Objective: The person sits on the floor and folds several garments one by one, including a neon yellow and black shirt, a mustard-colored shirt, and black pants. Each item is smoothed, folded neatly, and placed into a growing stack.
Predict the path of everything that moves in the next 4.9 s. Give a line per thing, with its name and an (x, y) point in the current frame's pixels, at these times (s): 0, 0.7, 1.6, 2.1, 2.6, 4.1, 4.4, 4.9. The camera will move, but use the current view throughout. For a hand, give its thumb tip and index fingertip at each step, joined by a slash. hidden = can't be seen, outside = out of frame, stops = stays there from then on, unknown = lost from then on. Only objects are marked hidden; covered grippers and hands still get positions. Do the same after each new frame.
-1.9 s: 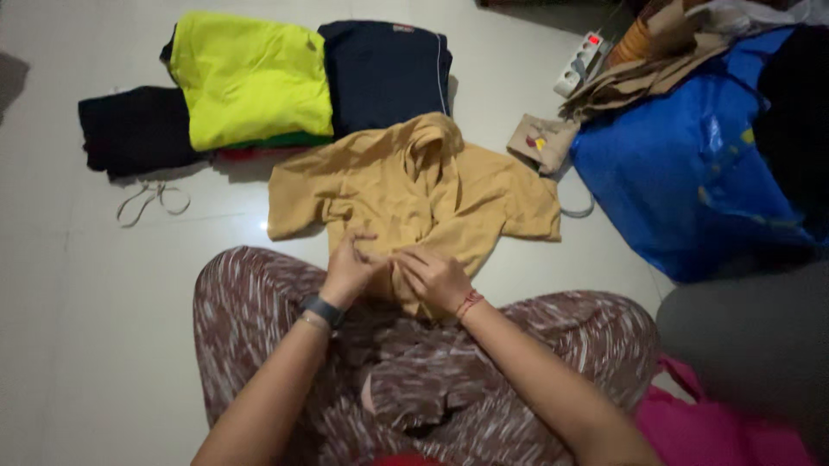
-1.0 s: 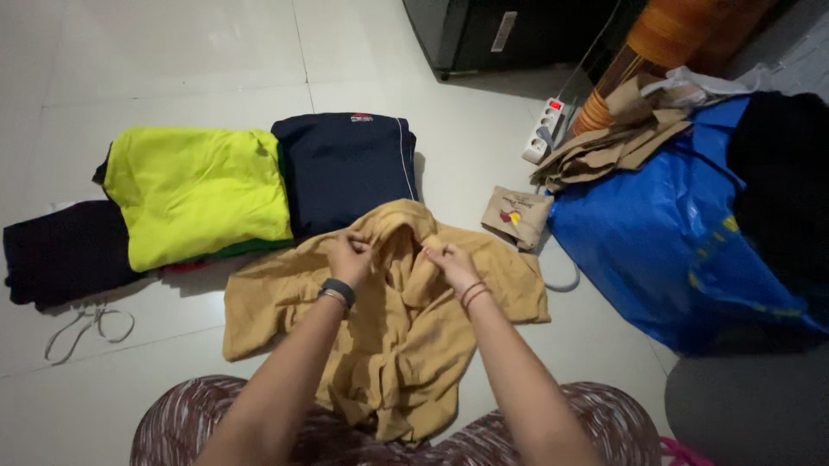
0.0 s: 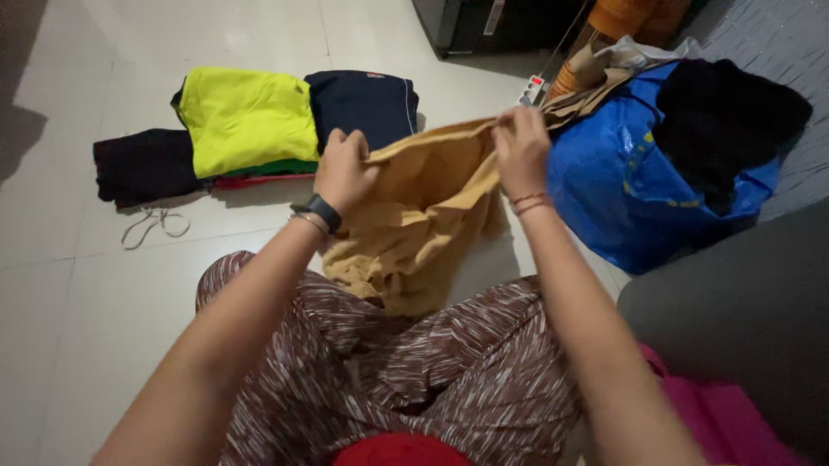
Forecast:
mustard collared shirt: (417, 217) (408, 189) (411, 125) (420, 195) (400, 154) (451, 170) (472, 148) (488, 166)
left hand: (375, 166)/(364, 156) (365, 121)/(352, 124) (331, 2)/outside (358, 73)/(359, 63) (377, 25)/(368, 16) (390, 134)/(388, 101) (376, 178)/(384, 168) (424, 260)/(407, 233)
right hand: (496, 131)/(503, 121) (521, 44)/(529, 36) (533, 51)/(551, 38) (559, 91)/(558, 41) (477, 36)/outside (495, 77)/(494, 56) (519, 50)/(521, 35) (527, 58)/(526, 42)

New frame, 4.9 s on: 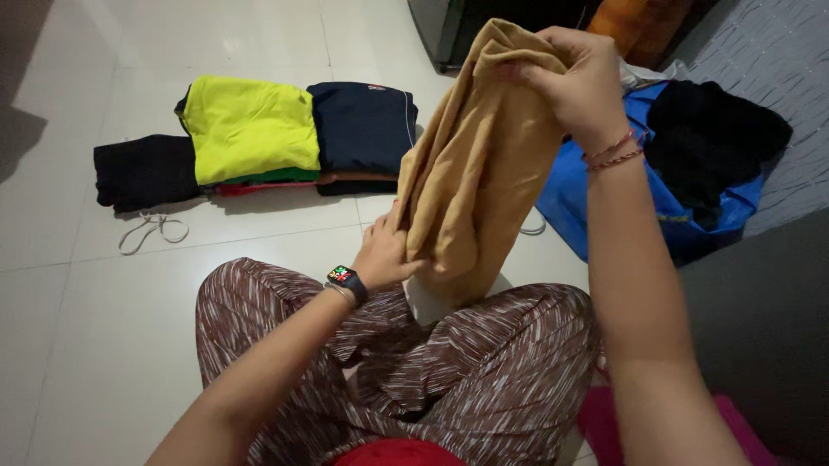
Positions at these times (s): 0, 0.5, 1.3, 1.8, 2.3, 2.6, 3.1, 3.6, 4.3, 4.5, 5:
mustard collared shirt: (482, 168) (462, 178) (384, 104) (408, 93) (442, 14) (403, 161) (428, 196) (438, 191) (431, 189) (428, 194) (426, 252)
left hand: (419, 261)/(403, 234) (303, 158)/(317, 158) (215, 8)/(214, 8) (248, 7)/(248, 1) outside (285, 213)/(292, 205) (372, 208)/(384, 190) (411, 293)/(425, 270) (399, 271)/(414, 242) (395, 271)/(411, 252) (395, 265)/(396, 272)
right hand: (517, 67)/(517, 52) (567, 100)/(562, 91) (538, 15)/(541, 14) (554, 17)/(559, 12) (610, 14)/(612, 8) (486, 255)/(483, 247) (460, 314)/(456, 314) (465, 293)/(469, 284) (453, 268)/(450, 234) (449, 275)/(440, 244) (451, 277)/(457, 268)

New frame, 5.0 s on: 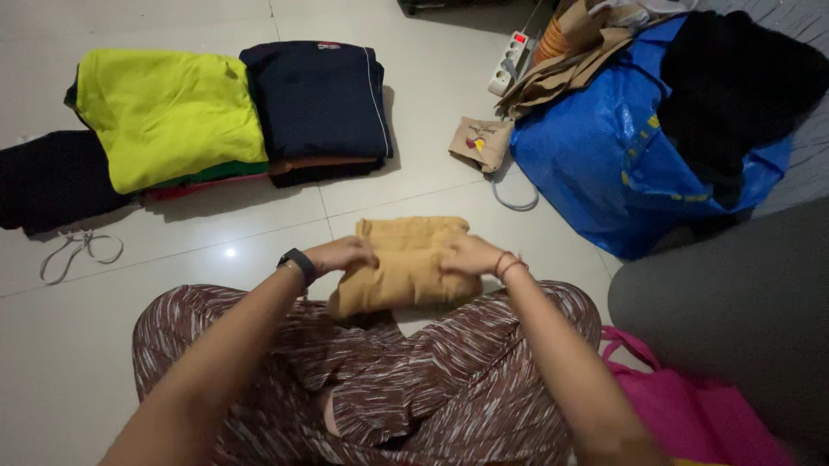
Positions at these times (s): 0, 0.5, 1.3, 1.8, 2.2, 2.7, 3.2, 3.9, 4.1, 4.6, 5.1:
mustard collared shirt: (405, 265) (413, 241) (259, 142) (152, 89) (153, 95) (175, 99) (183, 107) stops
black garment with grey lining: (715, 140) (715, 140) (715, 140) (715, 140) (715, 140) (715, 140) (715, 140) (714, 70) (707, 111) (617, 134) (643, 132)
left hand: (376, 257)/(379, 262) (379, 236)/(349, 233) (209, 154)/(196, 140) (91, 94)/(46, 63) (158, 84)/(141, 59) (184, 108)/(161, 74) (443, 211)/(438, 194) (494, 208)/(499, 191) (501, 195)/(506, 172) (478, 217)/(482, 200) (478, 224)/(485, 207)
right hand: (440, 263)/(447, 251) (447, 228)/(485, 229) (312, 145)/(312, 126) (210, 87)/(232, 49) (164, 85)/(164, 65) (203, 123)/(201, 95) (580, 86)/(579, 77) outside/(755, 42) (617, 68)/(625, 107) (670, 96)/(708, 108) (676, 94)/(665, 79)

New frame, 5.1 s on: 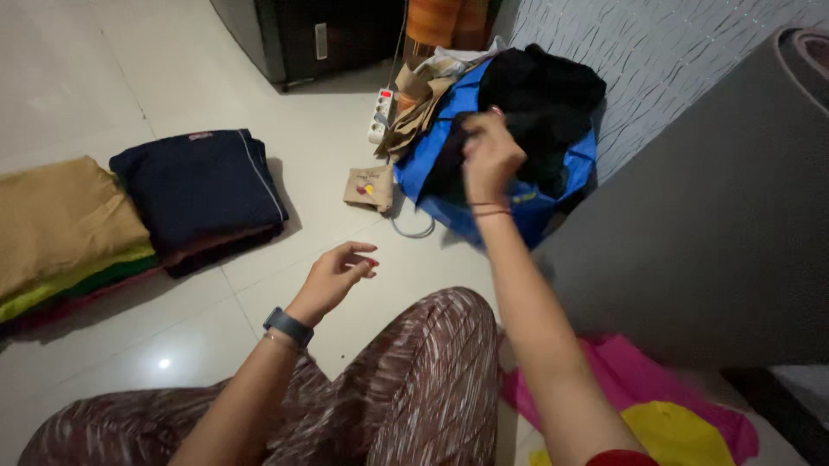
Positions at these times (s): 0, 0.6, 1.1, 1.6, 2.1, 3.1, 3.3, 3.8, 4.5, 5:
black shorts: (547, 80) (547, 80) (538, 75) (458, 167) (265, 298) (295, 341) (304, 334) (218, 364) (234, 380) (222, 318)
black garment with grey lining: (473, 162) (474, 179) (484, 175) stops
left hand: (369, 265)/(374, 249) (352, 263)/(360, 247) (382, 241)/(386, 233) (349, 229)/(369, 230) (241, 253)/(280, 244) (286, 343)/(273, 307) (302, 332)/(305, 305) (282, 253)/(280, 243) (251, 299)/(253, 275) (319, 355)/(292, 341)
right hand: (482, 131)/(471, 122) (437, 124)/(437, 110) (545, 111)/(557, 101) (351, 233)/(340, 222) (314, 337)/(321, 331) (343, 290)/(322, 277) (363, 285)/(346, 278) (307, 287)/(297, 270) (255, 272)/(234, 258) (271, 235)/(244, 228)

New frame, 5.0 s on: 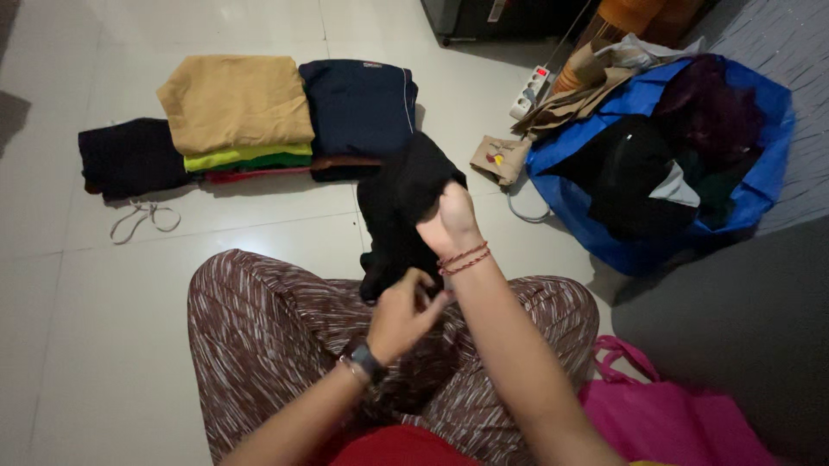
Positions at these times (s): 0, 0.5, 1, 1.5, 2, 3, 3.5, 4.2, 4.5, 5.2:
black shorts: (404, 214) (465, 203) (389, 259) (442, 257) (410, 211) (420, 201) (419, 193) (403, 198) (429, 180) (412, 142)
left hand: (432, 286)/(411, 266) (349, 218)/(339, 208) (408, 206)/(402, 201) (492, 298)/(486, 270) (334, 142)/(367, 157) (374, 174)/(361, 156) (325, 122)/(331, 116) (315, 145)/(317, 119) (315, 91)/(328, 74) (427, 98)/(430, 41)
right hand: (433, 166)/(413, 152) (591, 169)/(585, 162) (445, 238)/(437, 228) (393, 199)/(379, 182) (525, 191)/(519, 182) (540, 135)/(529, 106) (517, 169)/(526, 162) (522, 177)/(524, 159) (549, 139)/(551, 99) (477, 105)/(508, 55)

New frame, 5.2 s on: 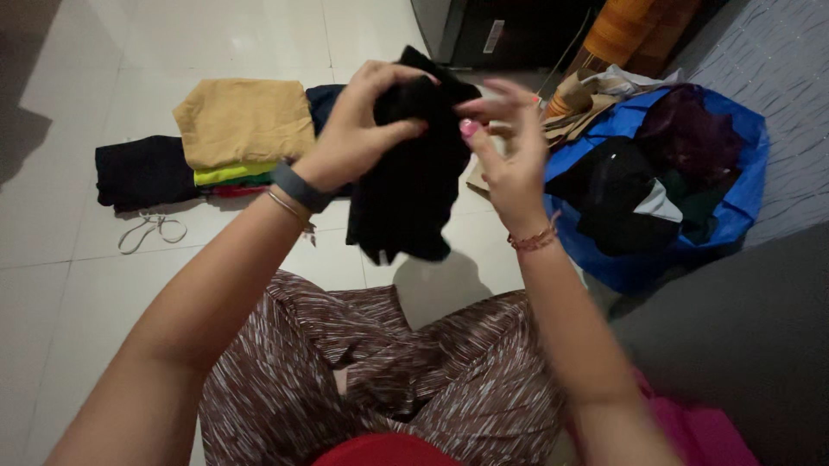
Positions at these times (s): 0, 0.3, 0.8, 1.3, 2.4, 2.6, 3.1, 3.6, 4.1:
black shorts: (408, 168) (397, 218) (413, 199) (398, 278) (395, 263) (387, 244) (214, 221) (201, 201) (352, 130)
left hand: (421, 128)/(424, 77) (397, 129)/(401, 85) (359, 237)/(358, 213) (362, 272)/(361, 260) (378, 256)/(374, 262) (363, 237)/(365, 238) (174, 230)/(183, 222) (162, 209)/(170, 202) (316, 123)/(305, 110)
right hand: (469, 134)/(497, 89) (450, 170)/(451, 138) (455, 252)/(455, 208) (422, 290)/(437, 264) (415, 259)/(417, 258) (416, 235)/(413, 234) (253, 208)/(252, 202) (241, 187)/(241, 180) (381, 134)/(387, 131)

